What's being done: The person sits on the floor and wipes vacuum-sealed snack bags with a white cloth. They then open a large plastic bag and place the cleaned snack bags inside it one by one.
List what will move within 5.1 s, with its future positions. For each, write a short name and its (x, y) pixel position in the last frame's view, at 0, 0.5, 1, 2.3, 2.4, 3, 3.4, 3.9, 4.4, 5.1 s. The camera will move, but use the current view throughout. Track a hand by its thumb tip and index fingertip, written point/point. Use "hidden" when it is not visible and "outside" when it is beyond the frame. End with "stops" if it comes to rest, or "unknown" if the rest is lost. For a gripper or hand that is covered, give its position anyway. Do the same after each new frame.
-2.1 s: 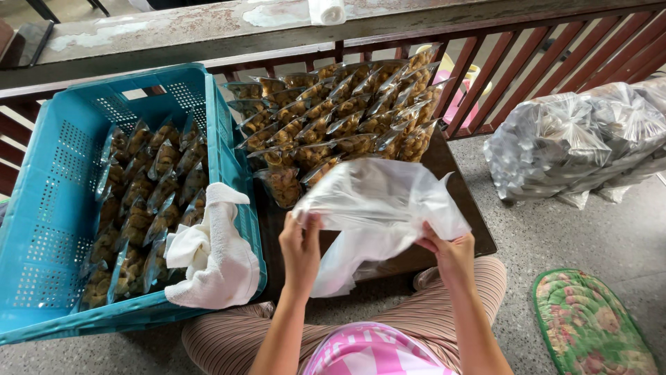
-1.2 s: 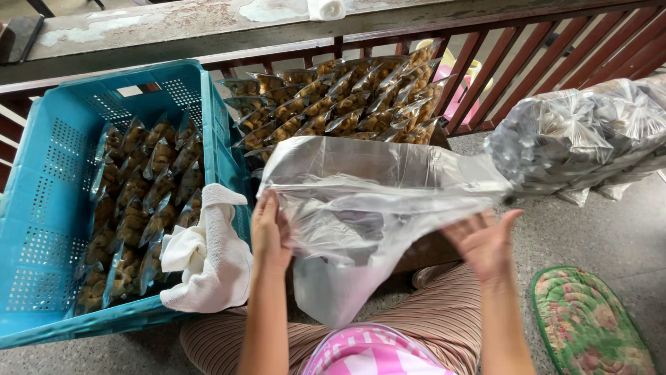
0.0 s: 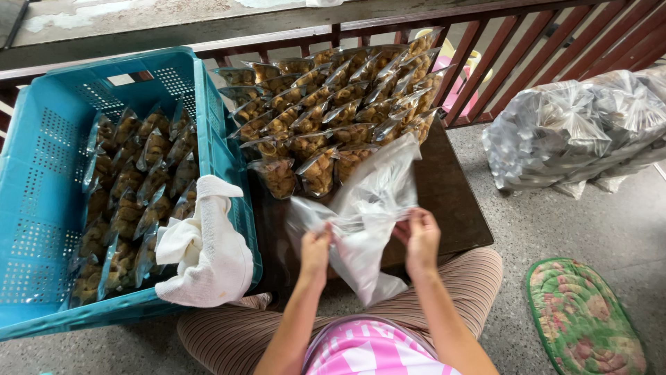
large translucent plastic bag: (364, 214) (358, 196) (370, 185) (356, 149) (357, 143) (353, 155) (306, 134) (287, 149) (327, 155) (393, 163)
left hand: (330, 221)/(338, 228) (289, 209)/(300, 210) (358, 259)/(364, 218) (273, 217)/(276, 221) (277, 218)/(282, 215) (299, 235)/(304, 243) (312, 297)/(291, 299) (374, 239)/(376, 224) (365, 235)/(370, 216) (288, 253)/(298, 242)
right hand: (416, 212)/(408, 214) (471, 203)/(441, 205) (405, 223)/(418, 210) (501, 217)/(488, 201) (479, 228)/(478, 200) (529, 221)/(516, 226) (475, 222)/(474, 222) (414, 254)/(416, 252) (497, 232)/(503, 247) (613, 252)/(614, 261)

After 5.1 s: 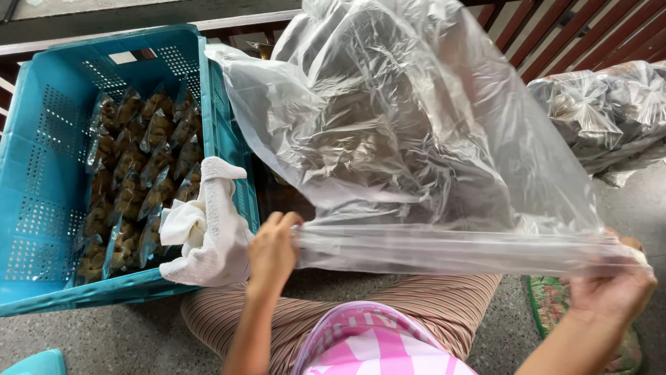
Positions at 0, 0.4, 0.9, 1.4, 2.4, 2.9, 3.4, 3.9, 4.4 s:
large translucent plastic bag: (401, 151) (354, 172) (360, 160) (344, 183) (397, 225) (377, 234) (399, 235) (403, 224) (391, 223)
left hand: (291, 237)/(302, 227) (245, 250)/(257, 233) (320, 238)/(324, 238) (275, 259)/(296, 228) (318, 276)/(310, 255) (284, 224)/(290, 209) (303, 246)/(301, 230) (293, 235)/(299, 209) (273, 213)/(255, 183)
right hand: (618, 249)/(619, 257) (568, 289)/(572, 271) (464, 229)/(464, 233) (491, 262)/(492, 237) (519, 250)/(522, 238) (450, 260)/(446, 252) (506, 232)/(489, 219) (500, 225)/(512, 214) (487, 261)/(491, 221)

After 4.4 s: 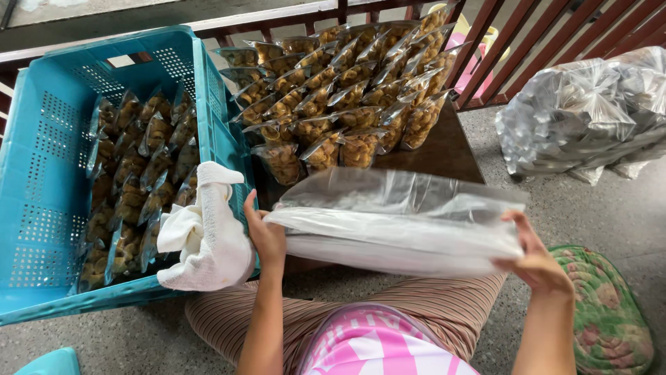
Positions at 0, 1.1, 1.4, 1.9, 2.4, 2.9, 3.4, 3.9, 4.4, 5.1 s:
large translucent plastic bag: (395, 224) (400, 234) (399, 239) (403, 234) (373, 221) (356, 215) (356, 216) (354, 212) (359, 220) (356, 215)
left hand: (275, 216)/(256, 187) (292, 231)/(289, 206) (280, 236)/(289, 210) (295, 244)/(297, 240) (298, 229)/(288, 200) (295, 221)/(286, 212) (290, 221)/(286, 206) (284, 214)/(277, 213) (294, 235)/(284, 214) (293, 224)/(289, 217)
right hand: (496, 261)/(500, 219) (506, 225)/(507, 202) (510, 222)/(497, 206) (509, 223)/(503, 206) (449, 220)/(439, 213) (415, 221)/(417, 189) (418, 212)/(418, 188) (434, 206)/(424, 196) (407, 226)/(431, 196) (411, 215)/(408, 200)

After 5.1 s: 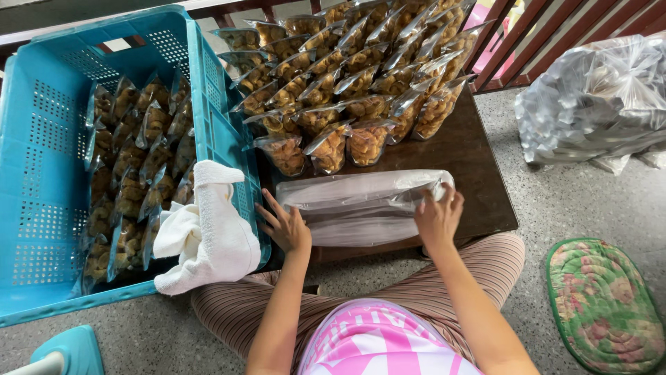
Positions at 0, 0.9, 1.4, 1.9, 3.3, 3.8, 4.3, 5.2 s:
large translucent plastic bag: (364, 208) (364, 209) (362, 199) (368, 215) (365, 217) (368, 203) (370, 209) (376, 199)
left hand: (298, 216)/(294, 209) (341, 235)/(343, 199) (343, 233)/(345, 201) (340, 232)/(343, 204) (340, 219)/(332, 201) (421, 202)/(424, 187) (416, 207)/(424, 179) (431, 190)/(436, 182)
right hand: (424, 209)/(421, 193) (384, 217)/(390, 187) (380, 218)/(385, 189) (347, 234)/(344, 200) (374, 223)/(379, 205) (400, 242)/(407, 206) (421, 210)/(429, 201) (393, 233)/(406, 206)

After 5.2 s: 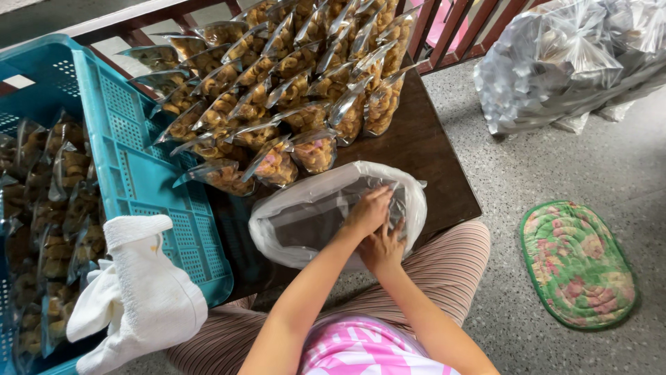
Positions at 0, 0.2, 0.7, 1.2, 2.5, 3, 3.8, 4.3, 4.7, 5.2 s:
large translucent plastic bag: (333, 216) (338, 212) (321, 226) (319, 229) (321, 234) (325, 237) (323, 239) (319, 235) (319, 230) (317, 238)
clear pouch of brown snacks: (314, 151) (314, 151) (314, 151) (314, 151) (314, 151) (314, 151) (317, 162) (351, 222) (343, 220) (351, 224)
left hand: (389, 200)/(393, 189) (329, 217)/(328, 200) (305, 252)/(290, 212) (303, 252)/(294, 218) (302, 245)/(286, 198) (300, 242)/(288, 212) (319, 232)/(319, 211) (310, 208)/(314, 190) (328, 251)/(308, 219) (303, 217)/(291, 200)
right hand: (356, 248)/(366, 218) (342, 230)/(348, 200) (349, 234)/(349, 199) (343, 234)/(341, 200) (337, 239)/(333, 190) (321, 263)/(309, 219) (310, 177)/(323, 153) (341, 218)/(353, 201) (335, 215)/(355, 205) (345, 215)/(378, 192)

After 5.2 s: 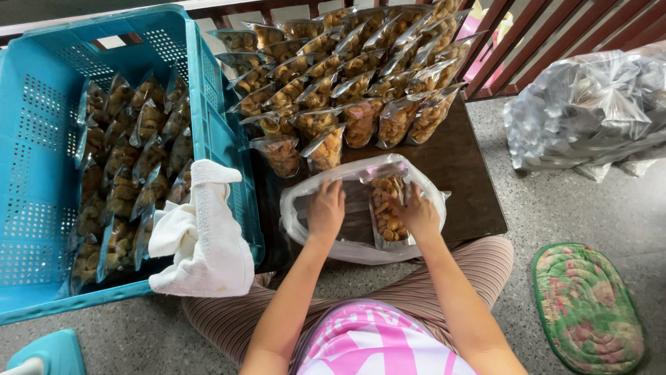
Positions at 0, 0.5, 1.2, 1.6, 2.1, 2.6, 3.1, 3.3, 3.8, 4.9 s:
clear pouch of brown snacks: (389, 207) (391, 212) (407, 202) stops
clear pouch of brown snacks: (325, 149) (335, 161) (377, 217) (380, 210) (374, 209) (382, 196) stops
clear pouch of brown snacks: (280, 156) (280, 156) (280, 156) (280, 156) (285, 156) (338, 179) (371, 223) (359, 212) (348, 208) (356, 198)
clear pouch of brown snacks: (316, 122) (316, 122) (316, 122) (316, 122) (316, 122) (316, 122) (316, 122) (316, 122) (319, 130) (344, 219)
left hand: (346, 195)/(337, 179) (320, 149)/(326, 140) (352, 217)/(336, 188) (344, 249)/(341, 206) (273, 155)/(275, 145) (311, 156)/(316, 143) (336, 218)/(331, 190) (329, 239)/(327, 209) (320, 134)/(319, 119) (328, 203)/(315, 183)
right hand: (387, 197)/(417, 183) (378, 195)/(386, 174) (377, 234)/(385, 207) (376, 221)/(384, 195) (372, 211)/(379, 190) (330, 211)/(359, 166) (357, 224)/(367, 189) (344, 210)/(353, 176) (350, 201)/(362, 178) (335, 222)/(346, 186)

